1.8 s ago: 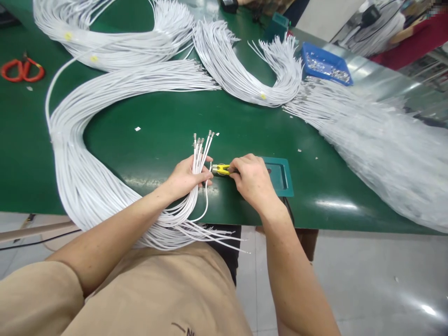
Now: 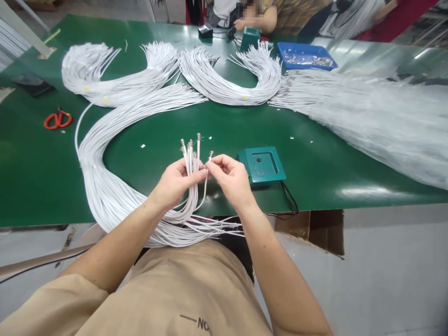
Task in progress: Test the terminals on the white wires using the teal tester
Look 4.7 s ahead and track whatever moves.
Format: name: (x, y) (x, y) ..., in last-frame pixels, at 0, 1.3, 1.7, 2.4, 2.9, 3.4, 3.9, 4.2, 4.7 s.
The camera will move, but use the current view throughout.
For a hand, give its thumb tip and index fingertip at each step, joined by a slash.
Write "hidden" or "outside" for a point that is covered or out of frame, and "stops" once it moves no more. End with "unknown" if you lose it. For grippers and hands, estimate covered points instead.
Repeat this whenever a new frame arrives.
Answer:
left hand: (209, 171)/(203, 169) (212, 174)/(206, 171) (210, 173)/(212, 176) (209, 173)/(209, 173) (207, 172)/(206, 172) (205, 169)/(204, 170) (202, 171)/(208, 161) stops
right hand: (207, 163)/(209, 168) (214, 163)/(214, 168) (218, 152)/(210, 158) (213, 163)/(210, 161) (215, 160)/(209, 158) (207, 164)/(205, 163) (205, 170)/(205, 176) (207, 152)/(205, 164) (215, 162)/(213, 161)

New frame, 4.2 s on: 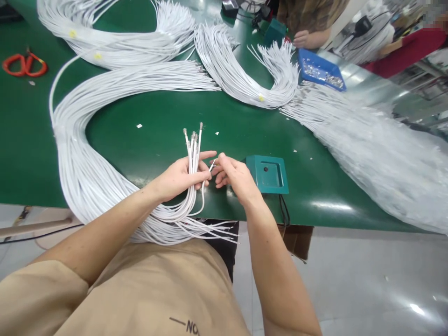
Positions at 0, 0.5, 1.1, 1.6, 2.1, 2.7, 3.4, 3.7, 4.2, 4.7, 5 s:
bunch of white wires with terminals: (193, 165) (195, 164) (197, 164) (191, 164) (194, 170) (196, 175) (193, 173) (193, 173) (194, 175) (191, 171) (189, 170)
left hand: (213, 174)/(215, 154) (213, 169)/(214, 157) (212, 173)/(212, 160) (209, 172)/(208, 159) (213, 175)/(213, 168) (218, 182)/(217, 160) (219, 177)/(214, 172) (219, 176)/(213, 183) (222, 179)/(216, 186) (215, 176)/(211, 175) (212, 176)/(207, 174)
right hand: (220, 153)/(212, 164) (223, 164)/(220, 162) (232, 165)/(228, 168) (203, 191)/(201, 193) (205, 210)/(205, 214) (219, 167)/(218, 171) (224, 163)/(218, 165) (222, 168)/(216, 167) (226, 157)/(217, 166) (221, 166)/(215, 164) (217, 169)/(216, 170)

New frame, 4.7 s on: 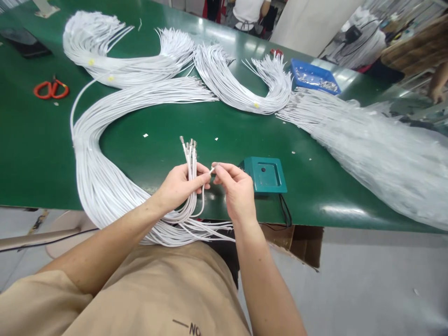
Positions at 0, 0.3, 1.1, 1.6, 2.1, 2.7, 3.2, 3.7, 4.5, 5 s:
bunch of white wires with terminals: (192, 172) (190, 171) (189, 171) (192, 167) (197, 167) (198, 168) (193, 168) (199, 178) (192, 173) (193, 174)
left hand: (213, 176)/(210, 176) (211, 175)/(207, 175) (209, 174)/(211, 162) (211, 172)/(211, 161) (215, 173)/(211, 164) (214, 175)/(211, 166) (213, 175)/(210, 169) (216, 190)/(216, 175) (212, 180)/(208, 168) (214, 178)/(215, 179)
right hand: (218, 166)/(213, 165) (215, 169)/(214, 170) (213, 168)/(209, 173) (227, 167)/(224, 162) (232, 169)/(229, 172) (228, 168)/(224, 165) (199, 208)/(195, 213) (217, 178)/(214, 182) (221, 162)/(215, 163) (222, 162)/(216, 161)

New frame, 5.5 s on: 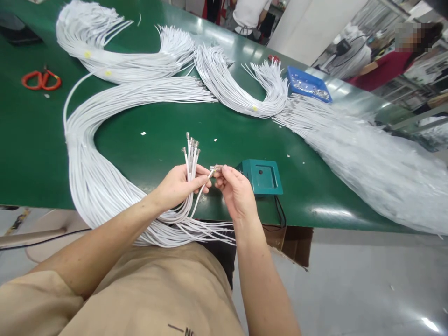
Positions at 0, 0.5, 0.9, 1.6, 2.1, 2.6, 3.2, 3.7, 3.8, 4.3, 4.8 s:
bunch of white wires with terminals: (191, 173) (189, 172) (191, 170) (196, 167) (196, 169) (194, 171) (204, 189) (201, 185) (200, 183) (201, 180) (197, 179)
left hand: (213, 177)/(212, 178) (210, 179)/(215, 165) (212, 177)/(214, 164) (214, 173)/(211, 164) (213, 175)/(209, 165) (212, 175)/(209, 169) (218, 201)/(208, 189) (221, 195)/(204, 192) (219, 194)/(203, 191) (221, 188)/(209, 186) (220, 185)/(204, 182)
right hand: (223, 165)/(216, 168) (214, 174)/(210, 178) (212, 167)/(209, 174) (229, 171)/(227, 171) (231, 167)/(225, 162) (198, 213)/(193, 217) (220, 183)/(215, 185) (246, 165)/(238, 169) (241, 167)/(234, 169) (228, 170)/(222, 174) (226, 159)/(215, 168)

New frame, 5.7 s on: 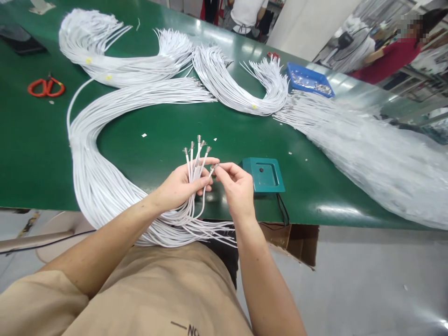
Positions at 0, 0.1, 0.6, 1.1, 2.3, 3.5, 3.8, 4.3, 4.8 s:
bunch of white wires with terminals: (194, 175) (193, 175) (191, 171) (192, 167) (193, 169) (197, 182) stops
left hand: (214, 180)/(217, 162) (213, 180)/(217, 164) (211, 178)/(213, 161) (209, 173)/(210, 162) (210, 174)/(208, 163) (218, 191)/(202, 187) (220, 193)/(203, 189) (222, 191)/(206, 189) (216, 188)/(206, 184)
right hand: (216, 168)/(213, 171) (217, 169)/(216, 174) (214, 166)/(210, 169) (221, 168)/(217, 163) (208, 190)/(205, 191) (219, 181)/(215, 182) (225, 177)/(218, 178) (229, 176)/(217, 181) (223, 180)/(218, 180)

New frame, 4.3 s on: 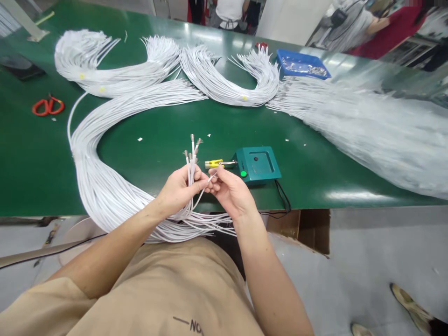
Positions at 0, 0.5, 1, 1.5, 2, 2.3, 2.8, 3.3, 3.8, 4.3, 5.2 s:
bunch of white wires with terminals: (191, 175) (190, 174) (188, 171) (188, 172) (189, 172) (190, 168) (193, 165) (194, 166) (189, 165) (189, 172) (191, 182)
left hand: (213, 180)/(198, 180) (209, 178)/(200, 176) (206, 176)/(211, 164) (206, 175)/(211, 159) (207, 175)/(212, 164) (207, 173)/(209, 163) (209, 168)/(206, 158) (209, 169)/(206, 161) (204, 169)/(202, 159) (205, 175)/(204, 167) (213, 185)/(196, 183)
right hand: (218, 165)/(209, 172) (215, 170)/(210, 170) (211, 176)/(206, 178) (208, 164)/(206, 171) (212, 165)/(208, 171) (211, 169)/(208, 175) (225, 163)/(222, 166) (225, 160)/(221, 161) (195, 189)/(192, 193) (202, 205)/(201, 211) (239, 155)/(228, 158)

